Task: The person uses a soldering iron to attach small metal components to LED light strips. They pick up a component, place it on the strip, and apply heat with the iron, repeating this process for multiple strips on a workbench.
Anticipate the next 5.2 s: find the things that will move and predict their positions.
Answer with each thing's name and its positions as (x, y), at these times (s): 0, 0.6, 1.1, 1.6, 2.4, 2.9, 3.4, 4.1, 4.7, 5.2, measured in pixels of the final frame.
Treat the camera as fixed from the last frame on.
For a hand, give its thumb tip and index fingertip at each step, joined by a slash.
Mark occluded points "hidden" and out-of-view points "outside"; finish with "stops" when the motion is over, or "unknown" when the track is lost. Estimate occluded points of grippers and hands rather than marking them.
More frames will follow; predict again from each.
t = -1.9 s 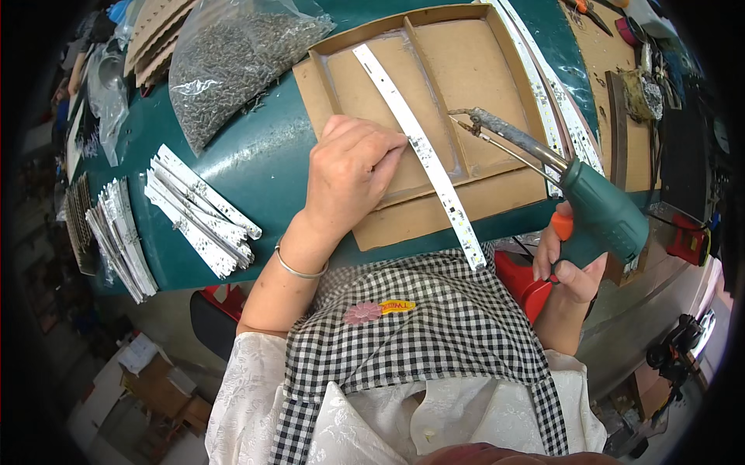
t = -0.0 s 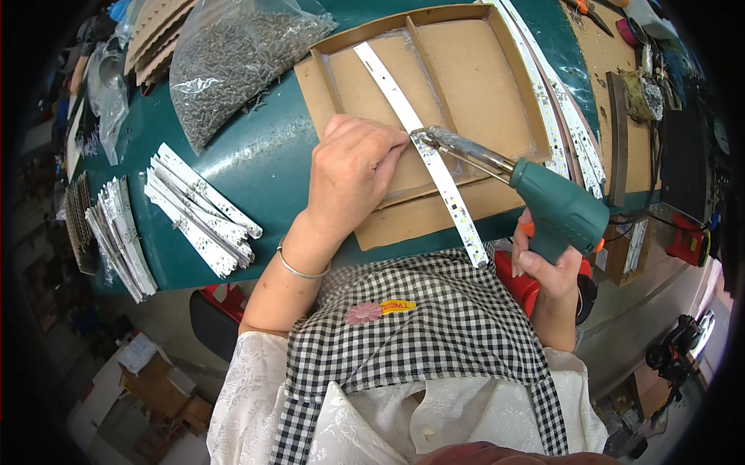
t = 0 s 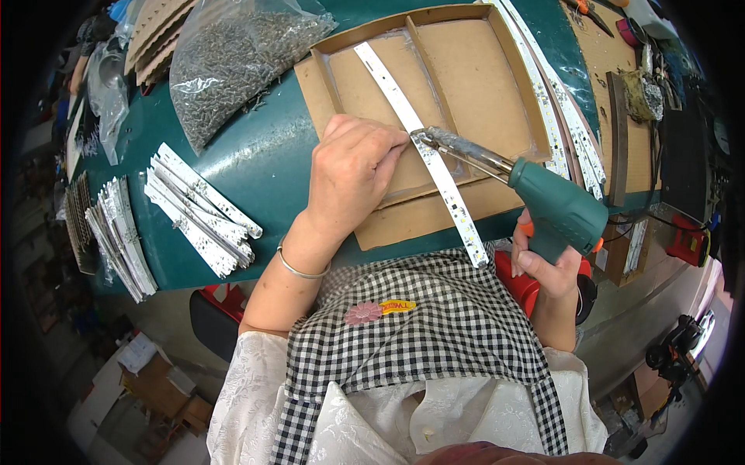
green soldering gun: (545, 198) (575, 189) (642, 190) (628, 161) (614, 144) (660, 180) (637, 208) (569, 197) (569, 167) (564, 157)
white LED strip: (428, 152) (428, 152) (428, 152) (428, 152) (428, 152) (414, 149) (172, 228) (181, 222) hidden hidden
white LED strip: hidden hidden hidden hidden hidden (586, 99) (442, 134) (408, 141) stops
small metal component: (411, 138) (411, 137) (411, 139) (408, 140) (405, 138) (392, 142) hidden hidden hidden hidden
left hand: (399, 145)/(401, 140) (398, 145)/(400, 142) (397, 143)/(398, 141) (395, 143)/(398, 140) (428, 213)/(449, 194) (441, 266)/(464, 238) (228, 260)/(232, 238) (214, 254)/(220, 229) (278, 102)/(269, 101) (312, 139)/(308, 141)
right hand: (521, 255)/(525, 211) (546, 253)/(547, 191) (589, 242)/(607, 172) (587, 172)/(615, 168) (580, 162)/(617, 147) (600, 177)/(626, 170) (547, 224)/(601, 187) (496, 213)/(515, 178) (506, 204)/(531, 165) (504, 198)/(530, 153)

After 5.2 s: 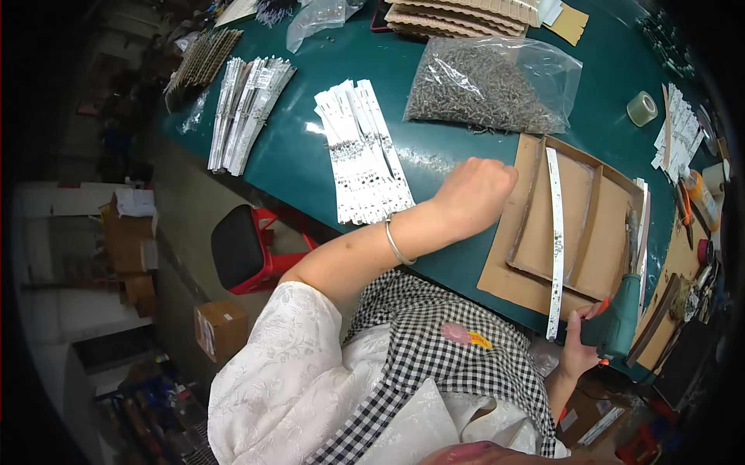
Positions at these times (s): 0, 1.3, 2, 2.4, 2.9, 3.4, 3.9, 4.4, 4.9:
green soldering gun: (623, 310) (618, 288) (626, 310) (619, 314) (600, 298) (595, 289) (599, 291) (603, 320) (600, 319)
small metal component: hidden (557, 295) (559, 300) (555, 299) (551, 236) stops
left hand: (502, 188)/(498, 187) (536, 302)/(555, 301) (550, 305)/(557, 296) (548, 302)/(556, 293) (541, 235)/(549, 231) (536, 229)/(544, 226) (534, 229)/(544, 229) (538, 232)/(545, 230) (540, 232)/(542, 232)
right hand: (572, 315)/(606, 296) (553, 303)/(598, 272) (550, 307)/(602, 275) (547, 304)/(599, 276) (548, 306)/(569, 292) (541, 305)/(571, 283) (551, 308)/(580, 285) (567, 356)/(593, 320) (565, 351)/(588, 321)

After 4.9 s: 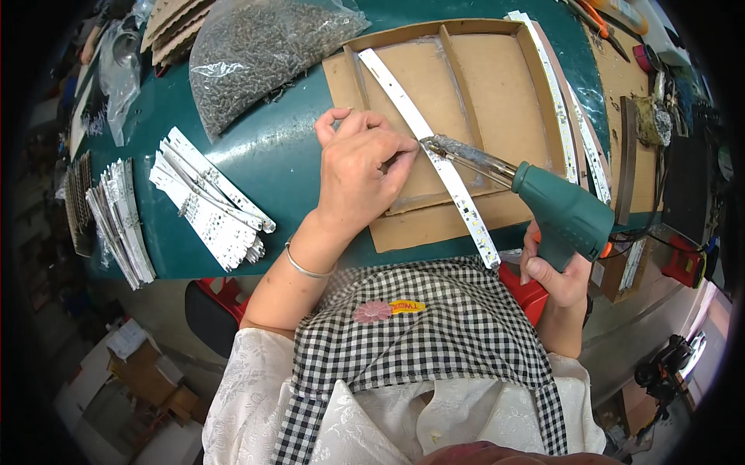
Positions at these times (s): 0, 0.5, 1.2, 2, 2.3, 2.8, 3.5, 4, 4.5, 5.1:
green soldering gun: (552, 202) (576, 197) (646, 204) (610, 164) (611, 161) (651, 177) (592, 180) (551, 166) (564, 167) (572, 163)
white LED strip: (435, 153) (435, 153) (435, 153) (438, 154) (360, 155) (169, 230) (185, 218) hidden hidden hidden
white LED strip: hidden hidden hidden hidden hidden (591, 102) (482, 164) (461, 151) stops
small metal component: (419, 143) (421, 143) (420, 144) (419, 145) (339, 152) hidden hidden hidden hidden hidden
left hand: (410, 150)/(410, 151) (410, 151)/(411, 149) (409, 151)/(409, 148) (465, 252)/(487, 233) (417, 279)/(432, 250) (233, 248)/(240, 231) (237, 246)/(242, 228) (283, 118)/(280, 108) (293, 102)/(284, 101) (392, 132)/(399, 124)
right hand: (525, 264)/(537, 212) (542, 262)/(552, 200) (599, 262)/(615, 191) (577, 184)/(611, 172) (582, 175)/(620, 165) (607, 188)/(626, 178) (533, 231)/(568, 181) (500, 212)/(529, 175) (509, 215)/(537, 177) (512, 210)/(542, 165)

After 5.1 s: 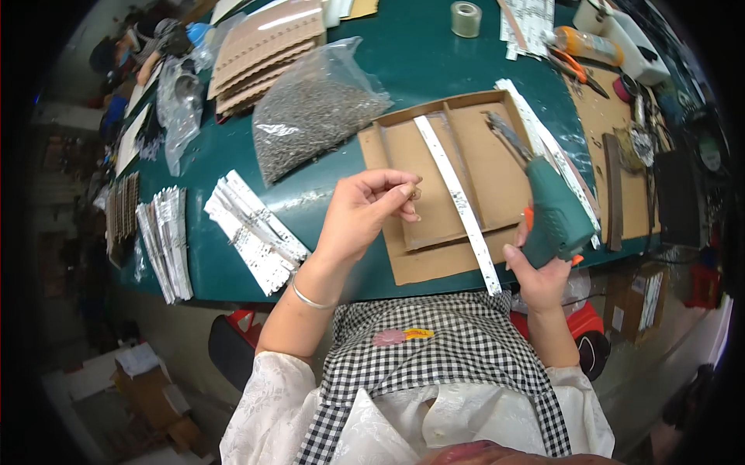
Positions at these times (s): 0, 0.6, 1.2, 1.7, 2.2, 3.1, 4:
green soldering gun: (553, 200) (552, 192) (517, 187) (515, 197) (508, 205) stops
small metal component: (416, 189) (439, 207) (464, 227) (475, 236) (473, 241) (449, 195) (451, 196)
left hand: (407, 187)/(413, 182) (426, 199)/(430, 194) (455, 225)/(457, 219) (464, 242)/(468, 234) (459, 248)/(459, 238) (436, 195)/(442, 193) (436, 197)/(445, 194)
right hand: (505, 247)/(528, 206) (511, 237)/(535, 199) (478, 233)/(490, 203) (477, 243)/(491, 220) (480, 240)/(488, 222) (480, 250)/(495, 213) (478, 253)/(498, 209)

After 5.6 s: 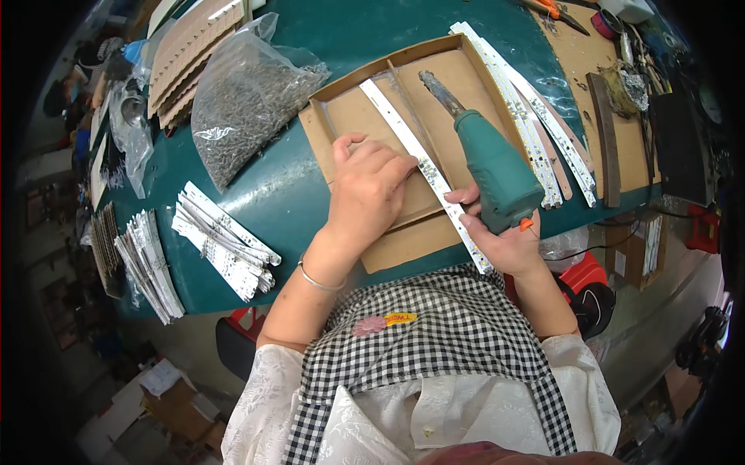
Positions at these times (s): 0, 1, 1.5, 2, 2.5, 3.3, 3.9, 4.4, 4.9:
green soldering gun: (492, 163) (551, 209) (550, 207) (550, 208) (578, 198) (597, 191) (627, 178) (590, 149) (574, 137)
white LED strip: (430, 173) (433, 172) (433, 172) (433, 172) (433, 172) (433, 172) (430, 171) (265, 227) (210, 250)
small metal component: (417, 163) (418, 162) (418, 162) (419, 162) (420, 163) (417, 162) (412, 162) (254, 223) hidden
left hand: (409, 169)/(413, 163) (410, 167)/(408, 170) (409, 169)/(410, 170) (410, 169)/(411, 169) (410, 169)/(412, 169) (406, 170)/(405, 170) (461, 259)/(481, 237) (341, 309)/(347, 280) (243, 281)/(248, 267)
right hand: (463, 217)/(466, 181) (524, 265)/(535, 211) (524, 260)/(534, 211) (531, 258)/(534, 211) (547, 260)/(559, 199) (556, 249)/(571, 187) (563, 205)/(598, 167) (556, 171)/(575, 161) (562, 162)/(584, 133)

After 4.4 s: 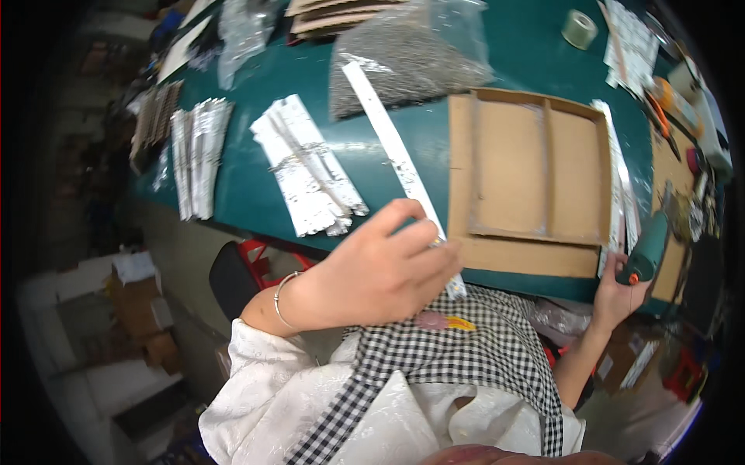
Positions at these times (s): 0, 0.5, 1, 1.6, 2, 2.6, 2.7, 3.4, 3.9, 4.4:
green soldering gun: (646, 250) (639, 235) (637, 230) (669, 291) (606, 264) (624, 250) (621, 231) (622, 229) (628, 241) (620, 250)
white LED strip: (405, 172) (303, 166) (302, 167) (314, 165) hidden hidden hidden hidden hidden hidden
white LED strip: hidden hidden hidden (616, 215) (545, 222) stops
small metal component: hidden hidden hidden hidden hidden (543, 212) (547, 227) (548, 246) (536, 217) (529, 197)
left hand: (428, 283)/(452, 259) (316, 213)/(332, 202) (316, 215)/(329, 202) (460, 183)/(462, 177) (477, 180)/(479, 182) (533, 212)/(533, 200) (540, 227)/(537, 208) (544, 252)/(550, 239) (527, 219)/(531, 212) (519, 193)/(527, 187)
right hand: (614, 255)/(631, 254) (621, 250)/(648, 235) (621, 250)/(646, 234) (607, 294)/(649, 274) (546, 288)/(576, 263) (559, 271)/(594, 243) (554, 259)/(595, 223) (548, 251)/(592, 213) (557, 257)/(603, 223) (557, 272)/(598, 240)

